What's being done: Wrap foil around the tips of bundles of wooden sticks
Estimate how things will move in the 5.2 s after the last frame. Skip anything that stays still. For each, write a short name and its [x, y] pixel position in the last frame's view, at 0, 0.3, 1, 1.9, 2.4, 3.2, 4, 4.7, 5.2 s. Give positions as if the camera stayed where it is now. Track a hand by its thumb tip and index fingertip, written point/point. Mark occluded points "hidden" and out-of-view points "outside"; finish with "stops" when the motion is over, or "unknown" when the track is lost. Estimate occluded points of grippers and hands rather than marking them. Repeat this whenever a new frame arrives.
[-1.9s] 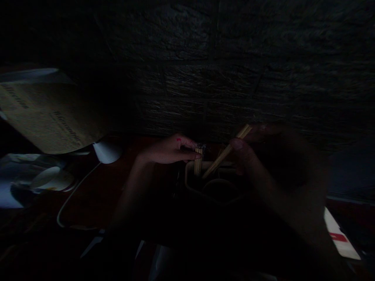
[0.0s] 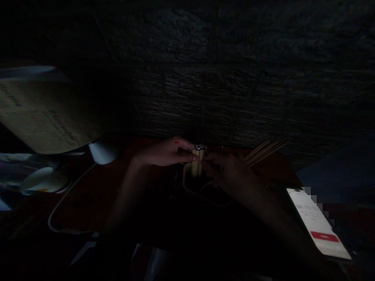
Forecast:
thin bundle of foil-tipped wooden sticks: [200, 163] [202, 161] [205, 161] [202, 161] [201, 161] [200, 162] [206, 162] [213, 163] [204, 163]
right hand: [206, 162]/[201, 168] [208, 160]/[203, 167] [213, 163]/[207, 164] [206, 162]/[202, 165] [206, 163]/[201, 164] [205, 164]/[200, 163] [214, 163]/[212, 164] [221, 161]/[214, 161] [207, 163]/[202, 164]

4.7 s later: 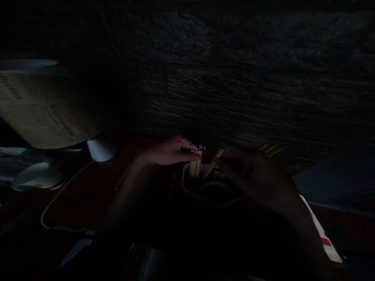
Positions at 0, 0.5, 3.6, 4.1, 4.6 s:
thin bundle of foil-tipped wooden sticks: [213, 164] [204, 163] stops
right hand: [221, 162]/[213, 162] [206, 164]/[201, 165] [206, 159]/[201, 156] [206, 159]/[202, 157] [205, 162]/[201, 162]

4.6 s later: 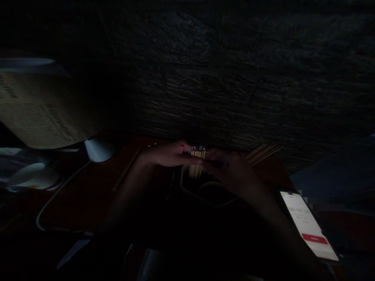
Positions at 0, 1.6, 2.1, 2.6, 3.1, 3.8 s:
thin bundle of foil-tipped wooden sticks: [200, 163] [204, 160] [202, 162] [203, 162] [206, 162] [211, 158]
right hand: [203, 162]/[200, 162] [200, 168]/[201, 152] [200, 168]/[198, 149] [200, 170]/[198, 158] [209, 160]/[205, 159] [216, 157]/[211, 148]

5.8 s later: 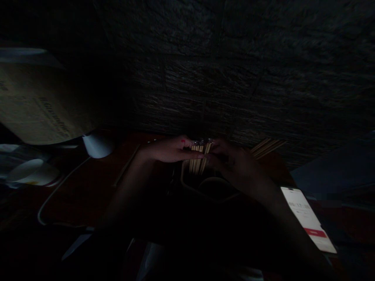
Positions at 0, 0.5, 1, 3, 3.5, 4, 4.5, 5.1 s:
thin bundle of foil-tipped wooden sticks: [205, 157] [204, 158] [205, 157] [206, 158] [205, 158] [206, 158] [211, 156] [213, 154]
left hand: [203, 158]/[201, 161] [197, 163]/[198, 162] unknown
right hand: [209, 155]/[205, 150] [208, 157]/[203, 148] [199, 159]/[195, 147] [201, 159]/[197, 152] [206, 158]/[201, 152] [209, 157]/[204, 148] [215, 155]/[208, 151] [218, 152]/[214, 148]

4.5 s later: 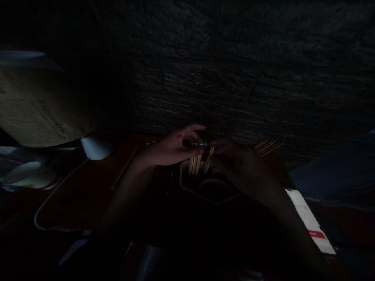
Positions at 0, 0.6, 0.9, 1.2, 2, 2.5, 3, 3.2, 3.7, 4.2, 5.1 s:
right hand: [213, 157]/[207, 152] [216, 153]/[212, 149] [212, 154]/[207, 150] [209, 156]/[205, 148] [206, 156]/[203, 148] [206, 156]/[202, 151] [207, 157]/[203, 156] [207, 159]/[202, 158] [207, 156]/[202, 159] [207, 156]/[204, 157] [208, 155]/[202, 155]

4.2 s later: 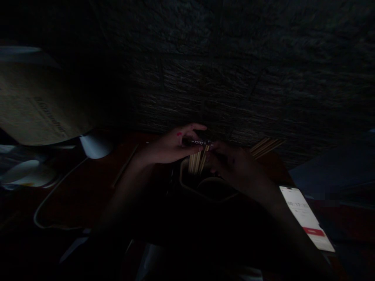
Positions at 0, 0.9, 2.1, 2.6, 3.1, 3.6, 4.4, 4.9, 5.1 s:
left hand: [203, 149]/[208, 131] [201, 155]/[207, 133] [199, 154]/[204, 140] [197, 154]/[204, 141] [198, 155]/[204, 145] [200, 153]/[204, 147] [199, 153]/[204, 145] [197, 154]/[203, 146] [197, 156]/[203, 147]
right hand: [208, 155]/[204, 155] [208, 154]/[202, 153] [212, 151]/[208, 144] [207, 153]/[202, 151] [207, 153]/[200, 150] [205, 154]/[199, 152] [205, 154]/[199, 152] stops

